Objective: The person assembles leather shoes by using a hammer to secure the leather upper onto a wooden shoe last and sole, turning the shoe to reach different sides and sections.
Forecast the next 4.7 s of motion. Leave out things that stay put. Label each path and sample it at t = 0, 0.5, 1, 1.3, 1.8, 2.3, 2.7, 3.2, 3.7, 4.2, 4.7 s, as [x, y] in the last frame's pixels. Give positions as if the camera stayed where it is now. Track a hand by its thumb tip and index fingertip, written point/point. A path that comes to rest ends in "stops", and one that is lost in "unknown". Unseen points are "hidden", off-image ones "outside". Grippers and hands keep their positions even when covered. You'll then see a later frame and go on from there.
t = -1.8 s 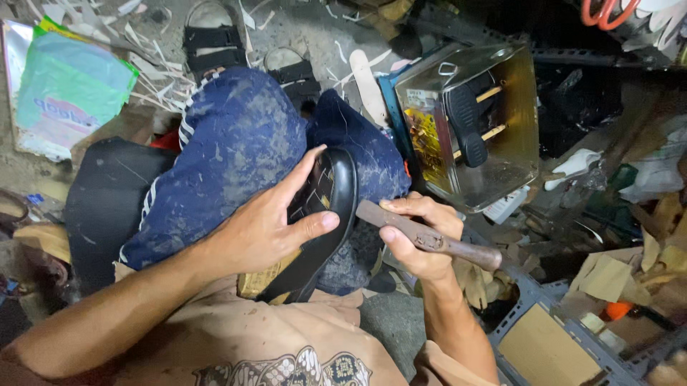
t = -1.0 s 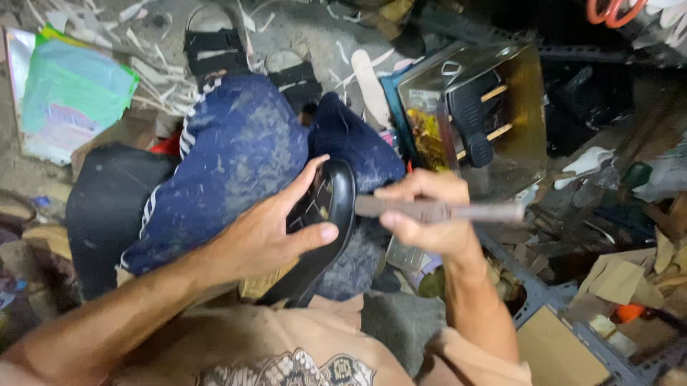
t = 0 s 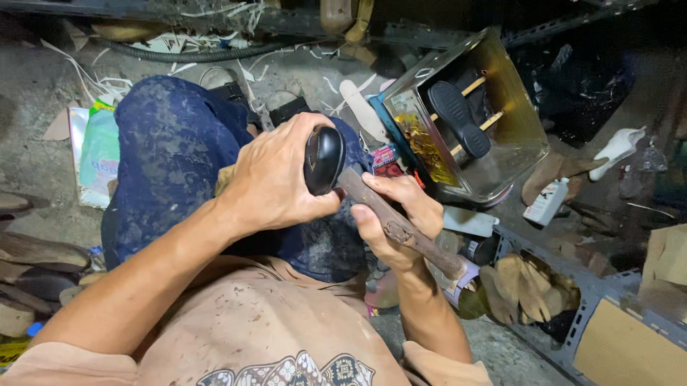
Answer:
black leather shoe on a wooden last: [319, 163] [320, 178] [321, 184] [320, 189] [257, 166] [255, 161] [254, 156] [253, 154] [246, 174] [280, 154] [273, 154]
cobbler's hammer: [401, 228] [419, 213] [420, 218] [422, 204] [417, 248] [414, 255] [416, 252] [416, 252] [419, 229] [385, 282] [373, 275]
left hand: [335, 198]/[329, 133] [333, 211]/[328, 145] [335, 212]/[332, 149] [335, 222]/[330, 158] [341, 235]/[340, 180] [340, 234]/[342, 176] [348, 229]/[344, 175] [347, 228]/[343, 173] [334, 253]/[321, 177] [290, 146]/[258, 132] [289, 141]/[267, 136]
right hand: [360, 208]/[371, 184] [366, 208]/[368, 188] [373, 209]/[379, 185] [366, 204]/[367, 190] [369, 242]/[374, 213] [369, 246]/[377, 219] [365, 243]/[370, 222] [374, 243]/[381, 220] [365, 235]/[364, 213] [343, 274]/[350, 245] [330, 261]/[340, 238]

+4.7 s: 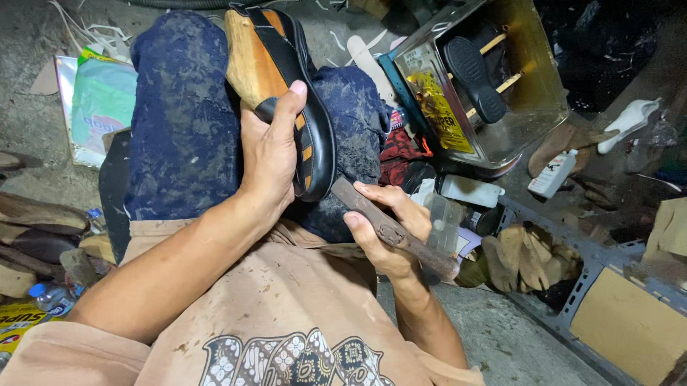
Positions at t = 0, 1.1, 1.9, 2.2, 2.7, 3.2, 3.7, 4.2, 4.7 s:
black leather shoe on a wooden last: [284, 99] [284, 93] [286, 94] [286, 98] [291, 110] [295, 114] [295, 121] [288, 167] [288, 167]
cobbler's hammer: [393, 231] [402, 176] [401, 174] [394, 175] [402, 187] [393, 162] [391, 153] [384, 217] [378, 186]
left hand: [304, 83]/[277, 80] [307, 108]/[273, 90] [304, 116]/[280, 94] [301, 116]/[284, 95] [303, 134]/[289, 114] [301, 134]/[291, 114] [298, 153]/[294, 129] [289, 186]/[288, 158] [288, 181]/[287, 159]
right hand: [347, 216]/[358, 192] [347, 187]/[349, 175] [350, 179]/[350, 166] [347, 173]/[346, 157] [356, 186]/[358, 165] [342, 171]/[345, 162] [339, 167]/[338, 163] [336, 212]/[337, 192] [325, 203]/[327, 190]

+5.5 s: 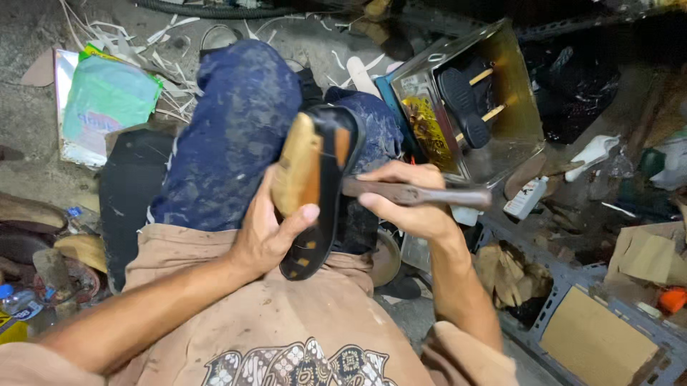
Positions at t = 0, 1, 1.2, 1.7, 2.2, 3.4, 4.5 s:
black leather shoe on a wooden last: [316, 184] [315, 171] [314, 173] [317, 174] [313, 168] [372, 129] [335, 129]
cobbler's hammer: [411, 194] [405, 177] [402, 188] [416, 175] [427, 127] [453, 182] [449, 192]
left hand: [322, 201]/[296, 143] [328, 144]/[314, 125] [327, 141]/[315, 125] [332, 143]/[320, 110] [332, 147]/[326, 111] [368, 104]/[356, 116] [365, 165]/[357, 170]
right hand: [364, 194]/[365, 179] [362, 171]/[363, 157] [360, 172]/[368, 155] [371, 164]/[374, 147] [375, 140]/[379, 131] [401, 170]/[407, 157] [397, 185]/[398, 169]

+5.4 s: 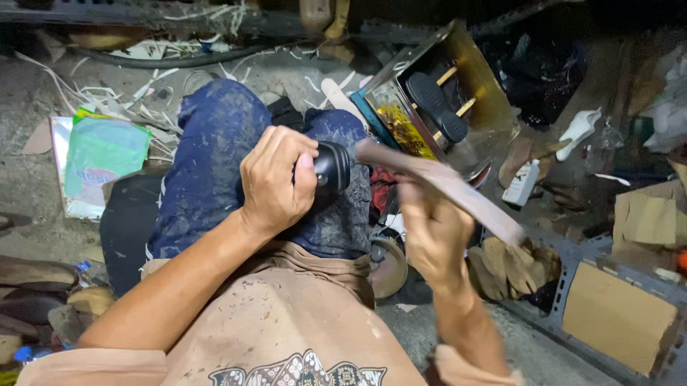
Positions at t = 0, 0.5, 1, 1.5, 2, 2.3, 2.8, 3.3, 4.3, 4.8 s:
black leather shoe on a wooden last: [325, 168] [315, 152] [283, 209] [283, 175] [291, 173] [286, 169] [289, 172] [278, 182] [110, 197] [114, 190]
cobbler's hammer: [438, 180] [395, 207] [456, 197] [430, 204] [432, 197] [444, 156] [423, 136] [335, 256] stops
left hand: [307, 156]/[310, 161] [334, 173]/[320, 129] [225, 245]/[179, 187] [276, 230]/[278, 159] [280, 209]/[275, 165] [277, 206]/[269, 161] [275, 214]/[266, 166] [224, 237]/[198, 181] [26, 186]/[101, 148] [39, 183]/[108, 147]
right hand: [402, 190]/[373, 182] [375, 211]/[370, 221] [438, 208]/[438, 206] [413, 213]/[413, 205] [406, 203]/[406, 186] [416, 168]/[415, 157] [401, 160]/[405, 151] [389, 156]/[374, 141] [301, 206]/[297, 205] [301, 206]/[297, 205]

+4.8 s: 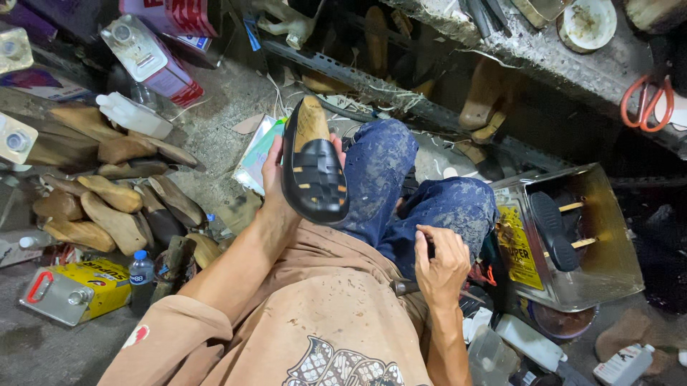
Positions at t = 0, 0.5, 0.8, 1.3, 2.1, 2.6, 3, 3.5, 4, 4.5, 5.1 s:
black leather shoe on a wooden last: [312, 163] [388, 226] [435, 249] [447, 231] [430, 210] [429, 212] [425, 213] [479, 216] [446, 218] [427, 216] [411, 195]
cobbler's hammer: [413, 285] [413, 285] [413, 285] [452, 298] [575, 296] [563, 273] [579, 256] [565, 257] [627, 339] [569, 297] [528, 269]
left hand: [283, 140]/[326, 137] [349, 193]/[400, 219] [419, 299]/[432, 208] [453, 265]/[472, 230] [489, 253]/[486, 227] [485, 258]/[486, 233] [485, 260]/[484, 236] [504, 264]/[516, 224] [461, 271]/[471, 229] [432, 265]/[445, 226] [395, 234]/[406, 200]
right hand: [419, 235]/[416, 234] [421, 289]/[423, 249] [454, 280]/[462, 245] [427, 307]/[431, 311] [536, 302]/[520, 310] [525, 278]/[533, 265] [545, 266]/[533, 288] [535, 267]/[529, 291] [552, 315]/[562, 308] [509, 290]/[516, 273] [474, 273]/[470, 268]

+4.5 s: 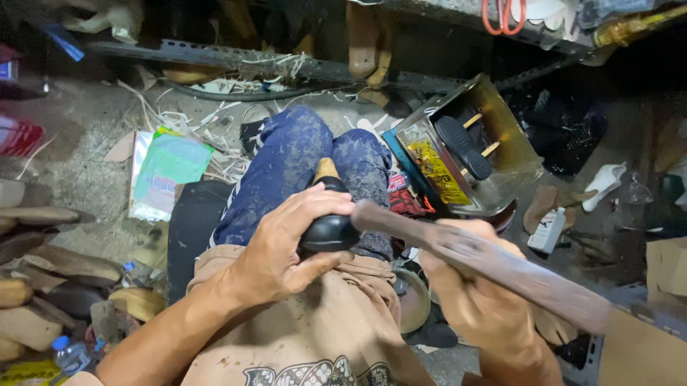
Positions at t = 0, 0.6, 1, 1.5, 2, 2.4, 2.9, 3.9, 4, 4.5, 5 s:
black leather shoe on a wooden last: [327, 209] [302, 194] [293, 240] [279, 237] [231, 177] [226, 173] [221, 170] [202, 156] [201, 156] [204, 161] [199, 157]
cobbler's hammer: [472, 254] [438, 230] [404, 232] [383, 254] [369, 252] [369, 252] [368, 251] [369, 249] [370, 250] [371, 250] [376, 251]
left hand: [348, 259]/[350, 212] [297, 245]/[299, 201] [228, 237]/[265, 218] [238, 213]/[292, 210] [182, 149]/[248, 139] [176, 147]/[242, 137] [163, 144]/[238, 134] [156, 153]/[210, 132] [155, 155]/[201, 132] [163, 166]/[205, 144] [154, 138]/[217, 126]
right hand: [425, 256]/[428, 235] [395, 243]/[391, 236] [383, 249]/[389, 284] [374, 266]/[381, 290] [363, 266]/[370, 290] [361, 266]/[370, 290] [362, 265]/[370, 289] [362, 265]/[371, 288] [363, 265]/[370, 289] [366, 265]/[375, 282] [370, 265]/[376, 275]

